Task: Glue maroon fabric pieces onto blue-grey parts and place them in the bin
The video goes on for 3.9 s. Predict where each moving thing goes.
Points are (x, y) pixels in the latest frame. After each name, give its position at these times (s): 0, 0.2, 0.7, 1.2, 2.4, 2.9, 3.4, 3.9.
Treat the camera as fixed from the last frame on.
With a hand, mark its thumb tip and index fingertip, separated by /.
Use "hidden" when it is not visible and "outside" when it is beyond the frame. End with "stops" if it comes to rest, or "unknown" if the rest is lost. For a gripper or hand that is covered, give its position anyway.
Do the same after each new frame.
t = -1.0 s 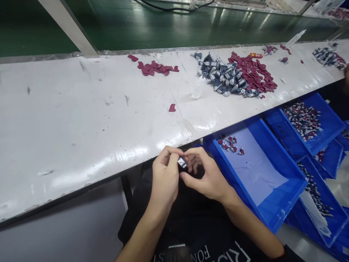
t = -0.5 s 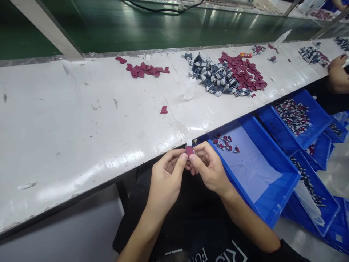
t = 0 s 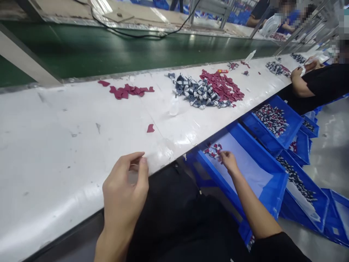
blue-grey part with maroon fabric attached: (220, 154) (215, 159) hidden hidden hidden hidden hidden hidden
blue-grey part with white ends: hidden hidden (211, 102) (189, 112) (143, 152) stops
translucent glue bottle: (174, 108) (174, 108) (174, 108) (174, 108) (160, 133) (155, 132) (152, 133) (154, 130)
right hand: (214, 147)/(214, 148) (210, 154)/(212, 152) (206, 104)/(208, 98) (185, 116)/(184, 110) (158, 139)/(162, 129) (151, 133)/(156, 135) (146, 136)/(151, 139) (149, 130)/(155, 135)

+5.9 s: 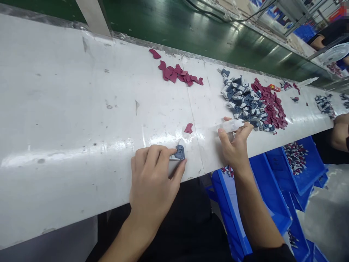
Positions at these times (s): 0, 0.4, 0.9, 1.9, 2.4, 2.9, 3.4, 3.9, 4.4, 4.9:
maroon fabric piece: (189, 128) (189, 128) (197, 138) (208, 154) (199, 155) (187, 157) (183, 159) (180, 158) (180, 155) (181, 155)
right hand: (220, 129)/(234, 124) (197, 137)/(197, 129) (197, 139)/(191, 136) (208, 157)/(207, 156) (192, 152)/(194, 144) (189, 151)/(194, 143) (181, 153)/(189, 144) (174, 153)/(183, 148) (174, 154)/(181, 149) (175, 157)/(184, 141)

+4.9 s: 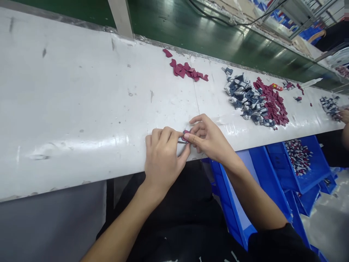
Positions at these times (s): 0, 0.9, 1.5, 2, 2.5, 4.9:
blue-grey part with white ends: (185, 136) (202, 156) (203, 166) (199, 163) (202, 169) hidden
maroon fabric piece: (186, 135) (200, 159) (202, 172) (201, 165) (203, 176) hidden
left hand: (185, 142)/(183, 140) (201, 163)/(195, 167) (204, 170)/(196, 177) (200, 166)/(195, 174) (203, 177)/(197, 190) (186, 143)/(180, 139)
right hand: (181, 137)/(189, 126) (201, 159)/(201, 161) (205, 164)/(204, 173) (200, 165)/(204, 171) (205, 164)/(211, 176) (253, 119)/(255, 115)

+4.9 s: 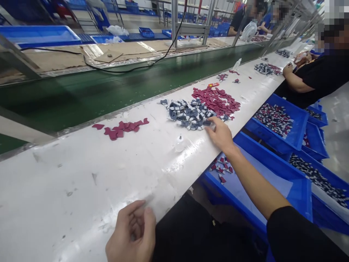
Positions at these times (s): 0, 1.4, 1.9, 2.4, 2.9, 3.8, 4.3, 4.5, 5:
translucent glue bottle: (181, 144) (170, 167) (164, 178) (161, 184) (164, 182) (154, 186) (154, 183) (153, 185) (155, 190)
blue-grey part with white ends: (209, 124) (149, 199) (150, 199) stops
left hand: (149, 208)/(144, 206) (153, 203)/(147, 203) (156, 202)/(149, 203) stops
right hand: (208, 127)/(209, 123) (164, 175)/(166, 161) (152, 182)/(165, 182) (149, 190)/(165, 189) (154, 186)/(170, 186) (145, 188)/(163, 189) (146, 184)/(162, 185) (145, 186)/(162, 186) (149, 191)/(162, 188)

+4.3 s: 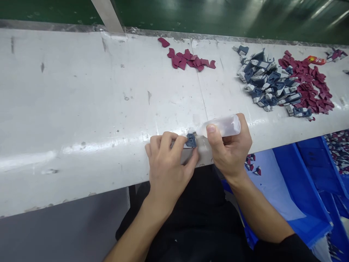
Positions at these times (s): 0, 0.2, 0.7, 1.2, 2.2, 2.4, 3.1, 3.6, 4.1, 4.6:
translucent glue bottle: (222, 127) (220, 128) (225, 134) (244, 103) hidden hidden (241, 108) stops
maroon fabric piece: hidden hidden hidden hidden (200, 66) (200, 97) (210, 143) (209, 144) (195, 144) (193, 144)
right hand: (207, 124)/(220, 135) (206, 125)/(219, 136) (210, 132)/(221, 137) (236, 106)/(244, 95) (199, 72)/(196, 75) (200, 92)/(202, 102) (211, 140)/(206, 133) (203, 142)/(208, 141) (188, 138)/(198, 141) (189, 139)/(196, 131)

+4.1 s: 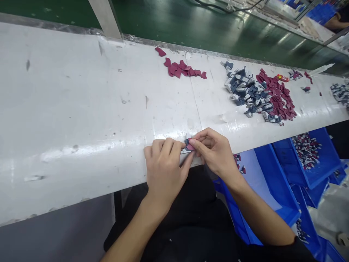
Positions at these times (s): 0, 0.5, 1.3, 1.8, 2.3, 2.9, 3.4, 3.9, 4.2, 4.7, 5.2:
blue-grey part with white ends: (187, 146) (186, 146) (200, 155) (203, 163) (210, 163) (212, 163) (216, 161) (228, 162) (244, 159) (239, 166) hidden
maroon fabric piece: (190, 146) (189, 146) (205, 155) (205, 168) (211, 169) (211, 170) (216, 167) (227, 167) (242, 161) (239, 167) hidden
left hand: (191, 149)/(185, 150) (190, 149)/(185, 150) (201, 161)/(201, 163) (208, 167)/(211, 175) (214, 171)/(214, 178) (209, 170)/(211, 184) (215, 167)/(211, 179) (228, 169)/(224, 180) (225, 170)/(217, 169) (193, 143)/(189, 143) (214, 97)/(216, 92)
right hand: (185, 140)/(193, 143) (186, 141)/(191, 134) (196, 163)/(210, 167) (205, 161)/(212, 171) (214, 157)/(217, 167) (214, 164)/(219, 170) (220, 169)/(220, 169) (232, 165)/(234, 171) (246, 154)/(239, 162) (238, 158)/(239, 162) (228, 112)/(231, 107)

